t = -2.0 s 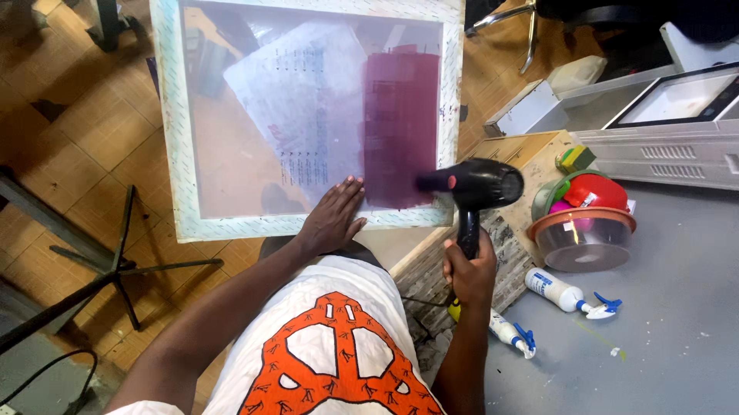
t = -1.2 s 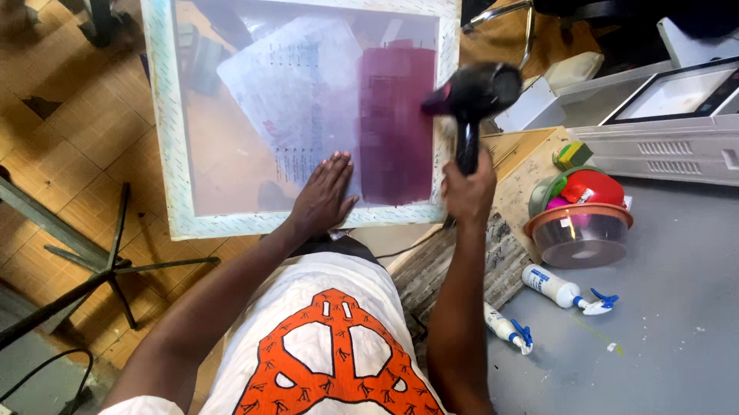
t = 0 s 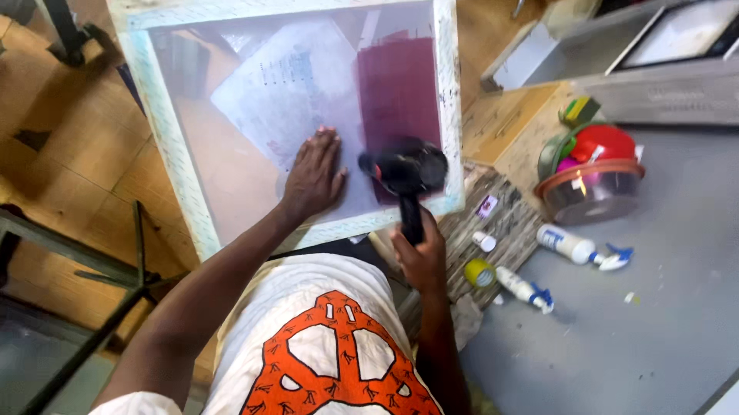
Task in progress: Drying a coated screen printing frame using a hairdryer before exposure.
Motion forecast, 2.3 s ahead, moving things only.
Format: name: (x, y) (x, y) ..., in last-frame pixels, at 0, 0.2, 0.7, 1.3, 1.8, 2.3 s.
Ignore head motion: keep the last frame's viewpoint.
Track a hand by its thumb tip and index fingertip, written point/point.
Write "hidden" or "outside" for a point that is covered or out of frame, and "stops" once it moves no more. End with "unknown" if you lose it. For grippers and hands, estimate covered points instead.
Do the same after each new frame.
black hairdryer: (408, 169) (432, 202) (468, 211) (488, 133) (477, 37) (450, 146)
left hand: (347, 170)/(339, 138) (364, 188)/(363, 153) (353, 199)/(348, 162) (341, 203)/(331, 166) (341, 225)/(331, 183) (335, 229)/(348, 207)
right hand: (393, 233)/(398, 221) (403, 257)/(410, 256) (431, 260)/(436, 260) (448, 190)/(455, 191) (438, 105)/(446, 97) (422, 209)/(428, 207)

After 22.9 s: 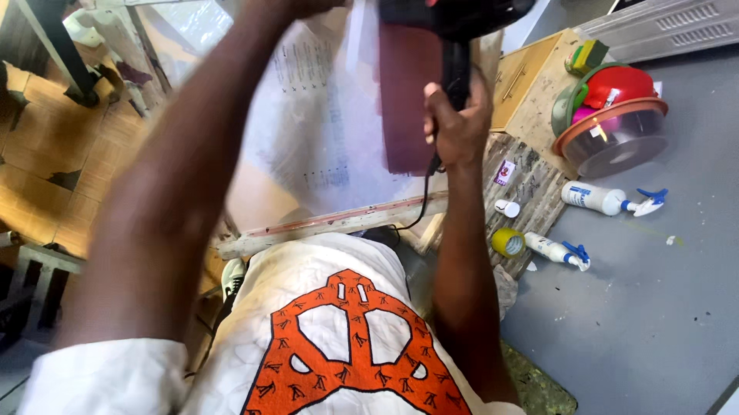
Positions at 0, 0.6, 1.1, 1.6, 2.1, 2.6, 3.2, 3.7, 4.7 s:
black hairdryer: (460, 16) (515, 189) (665, 231) (614, 172) (451, 150) (431, 179) (466, 198) (470, 174) (483, 42)
screen printing frame with maroon coating: hidden hidden hidden (290, 130) (316, 120) stops
right hand: (432, 86)/(444, 76) (487, 243)/(492, 243) (599, 293)/(620, 262) (550, 235)/(571, 208) (445, 212)/(449, 210) (425, 233)/(426, 232) (451, 250)/(454, 238) (451, 227)/(455, 216) (460, 114)/(470, 98)

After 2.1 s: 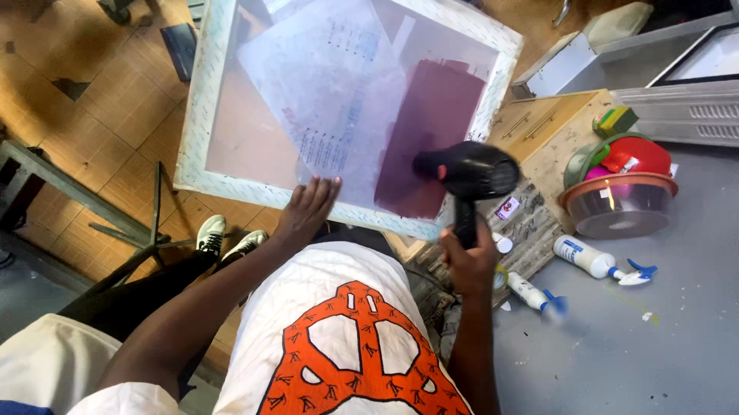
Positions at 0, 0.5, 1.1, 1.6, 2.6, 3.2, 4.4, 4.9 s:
black hairdryer: (470, 173) (442, 196) (469, 224) (480, 202) (532, 78) (474, 83) (477, 222) (490, 207)
left hand: (321, 203)/(338, 185) (365, 223)/(359, 174) (382, 217)/(381, 170) (379, 222)/(387, 187) (382, 220)/(388, 185) (381, 218)/(386, 182) (392, 218)/(397, 192) (391, 234)/(401, 210)
right hand: (447, 231)/(452, 230) (421, 246)/(422, 246) (441, 270)/(447, 259) (447, 248)/(454, 238) (489, 140)/(502, 128) (442, 148)/(451, 140) (451, 270)/(460, 264) (454, 253)/(457, 252)

